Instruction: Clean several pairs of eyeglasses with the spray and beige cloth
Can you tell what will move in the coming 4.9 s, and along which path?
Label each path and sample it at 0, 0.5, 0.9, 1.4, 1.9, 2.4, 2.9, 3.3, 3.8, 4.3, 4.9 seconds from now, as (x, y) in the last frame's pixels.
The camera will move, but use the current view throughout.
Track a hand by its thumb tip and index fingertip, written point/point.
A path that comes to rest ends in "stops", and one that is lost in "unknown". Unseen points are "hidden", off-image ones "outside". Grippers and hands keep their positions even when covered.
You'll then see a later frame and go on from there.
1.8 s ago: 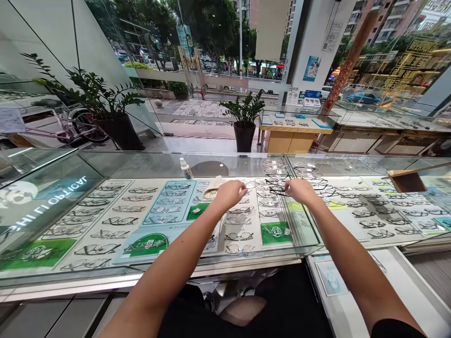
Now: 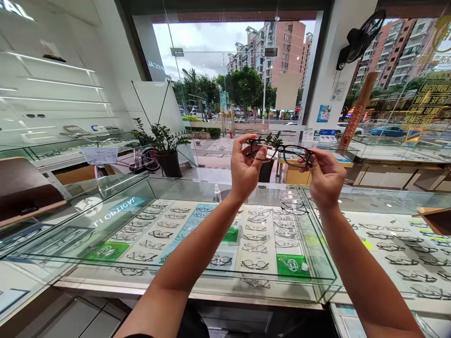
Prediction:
black-framed eyeglasses: (280, 153) (283, 133) (276, 134) (272, 141) (269, 149) (266, 158) (264, 155) (265, 167) (271, 219) (292, 209) (292, 213)
left hand: (268, 148)/(258, 141) (251, 132)/(251, 124) (245, 132)/(246, 125) (245, 137)/(246, 133) (246, 149)/(246, 146) (247, 156)/(247, 154) (246, 154)/(247, 153) (252, 160)/(254, 160) (280, 209)/(278, 213) (271, 205)/(267, 207) (267, 205)/(263, 208)
right hand: (309, 155)/(306, 151) (315, 135)/(313, 125) (309, 136)/(304, 125) (300, 140)/(295, 133) (293, 149)/(290, 147) (286, 157)/(283, 156) (283, 154)/(281, 153) (285, 165)/(280, 162) (279, 215)/(272, 215) (301, 210)/(299, 212) (302, 215)/(300, 217)

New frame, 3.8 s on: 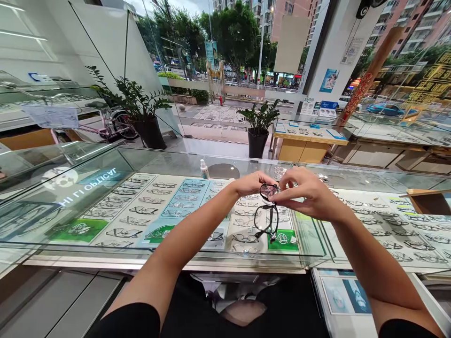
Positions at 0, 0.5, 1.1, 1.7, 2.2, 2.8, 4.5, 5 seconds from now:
clear-framed eyeglasses: hidden (262, 190) (260, 188) (253, 170) (242, 167) (248, 168) (259, 178) (258, 178)
black-framed eyeglasses: (268, 208) (289, 192) stops
left hand: (278, 194)/(274, 197) (264, 186)/(260, 187) (260, 185)/(255, 188) (252, 174)/(251, 176) (241, 167)/(242, 169) (246, 173)/(248, 174) (216, 165)/(206, 157) (213, 169)/(209, 169)
right hand: (277, 203)/(269, 203) (297, 193)/(295, 194) (295, 196)/(293, 197) (254, 173)/(253, 176) (261, 176)/(262, 182) (251, 188)/(249, 174) (256, 180)/(257, 183) (255, 180)/(257, 183)

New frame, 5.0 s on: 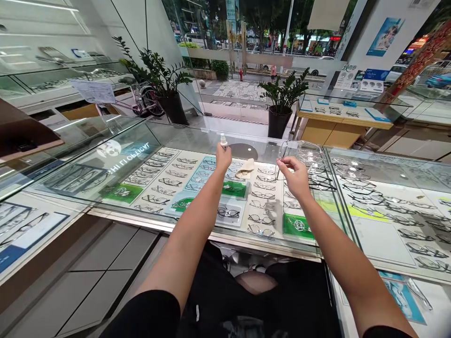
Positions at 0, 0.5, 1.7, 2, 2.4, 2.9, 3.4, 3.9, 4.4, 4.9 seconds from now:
clear-framed eyeglasses: (282, 160) (280, 162) (294, 151) (293, 151) (293, 151) (293, 152) (290, 153) (276, 165) stops
small spray bottle: (223, 144) (256, 153) (260, 150) (221, 140) (221, 145) stops
beige cleaning cloth: (245, 169) (245, 169) (245, 169) (245, 169) (245, 169) (250, 168) (248, 158) (274, 155) stops
left hand: (232, 146)/(228, 146) (252, 136)/(255, 164) (262, 145)/(258, 162) (228, 146)/(226, 144) (227, 151)/(222, 146) (255, 171)/(250, 161) (243, 150)/(241, 151) (268, 148)/(263, 151) (277, 155)/(268, 150) (278, 157)/(277, 158)
right hand: (278, 161)/(279, 165) (278, 161)/(278, 166) (288, 155)/(288, 160) (288, 155)/(287, 161) (287, 156)/(287, 161) (288, 156)/(287, 161) (285, 157)/(285, 162) (277, 162)/(276, 167) (275, 164)/(274, 169) (274, 167)/(272, 169)

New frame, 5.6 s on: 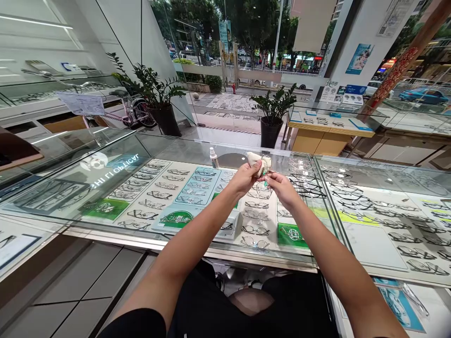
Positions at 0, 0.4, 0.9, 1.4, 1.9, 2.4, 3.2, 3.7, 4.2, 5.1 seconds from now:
clear-framed eyeglasses: (265, 177) (264, 178) (264, 177) (261, 182) (273, 172) (281, 163) (278, 164) (280, 164) (276, 165) (277, 165)
beige cleaning cloth: (259, 163) (260, 164) (257, 164) (255, 167) (261, 164) (273, 176) (271, 176) (273, 176) (266, 176) (268, 179)
left hand: (264, 161)/(264, 168) (270, 170)/(264, 167) (262, 160)/(263, 166) (261, 157)/(261, 169) (260, 159)/(261, 162) (274, 172)/(275, 178) (278, 173)/(278, 172) (278, 179)/(280, 175) (276, 169)/(274, 173) (272, 167)/(273, 178)
right hand: (263, 177)/(262, 181) (262, 178)/(263, 181) (264, 177)/(266, 179) (261, 180)/(261, 183) (276, 168)/(276, 172) (279, 166)/(278, 169) (275, 168)/(276, 171) (279, 166)/(279, 168) (274, 170)/(276, 171) (277, 167)/(278, 170)

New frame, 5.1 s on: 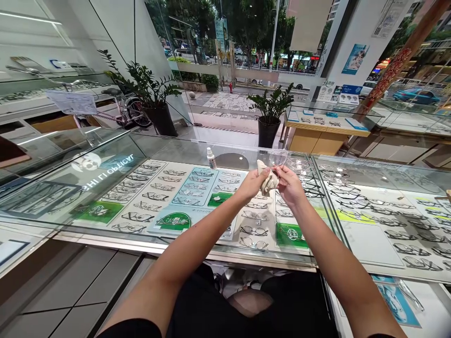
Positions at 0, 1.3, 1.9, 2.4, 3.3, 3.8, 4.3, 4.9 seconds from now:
clear-framed eyeglasses: (276, 165) (278, 165) (276, 165) (275, 173) (286, 126) (285, 97) (280, 101) (277, 103)
beige cleaning cloth: (268, 179) (264, 183) (262, 173) (238, 177) hidden hidden hidden (232, 180)
left hand: (271, 167)/(272, 178) (269, 166)/(270, 176) (269, 165)/(267, 172) (246, 173)/(241, 170) (271, 145)/(262, 115) (272, 115)/(255, 76) (269, 115)/(253, 84) (267, 116)/(253, 91)
right hand: (277, 168)/(277, 170) (281, 165)/(280, 166) (279, 165)/(280, 167) (278, 173)/(279, 176) (302, 152)/(307, 128) (294, 120)/(317, 86) (291, 121)/(310, 94) (288, 122)/(304, 99)

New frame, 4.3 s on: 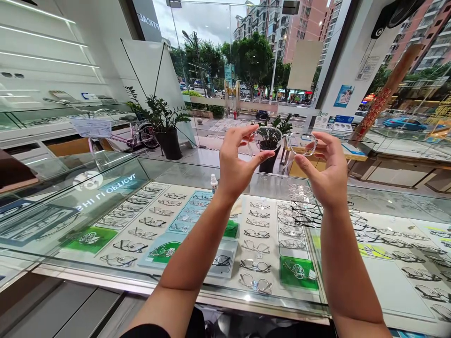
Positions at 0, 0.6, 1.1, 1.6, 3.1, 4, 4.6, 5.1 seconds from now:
clear-framed eyeglasses: (285, 141) (282, 141) (282, 142) (285, 151) (287, 152) (281, 153) (322, 189) (322, 211)
left hand: (275, 154)/(261, 128) (272, 152)/(260, 131) (274, 152)/(261, 131) (274, 159)/(269, 134) (270, 146)/(276, 154) (282, 157)/(278, 161) (319, 192)/(314, 194) (317, 228)/(317, 228)
right hand: (295, 158)/(310, 135) (292, 157)/(306, 137) (291, 156)/(303, 136) (298, 158)/(302, 138) (297, 157)/(296, 156) (284, 158)/(283, 159) (332, 211)/(324, 209) outside

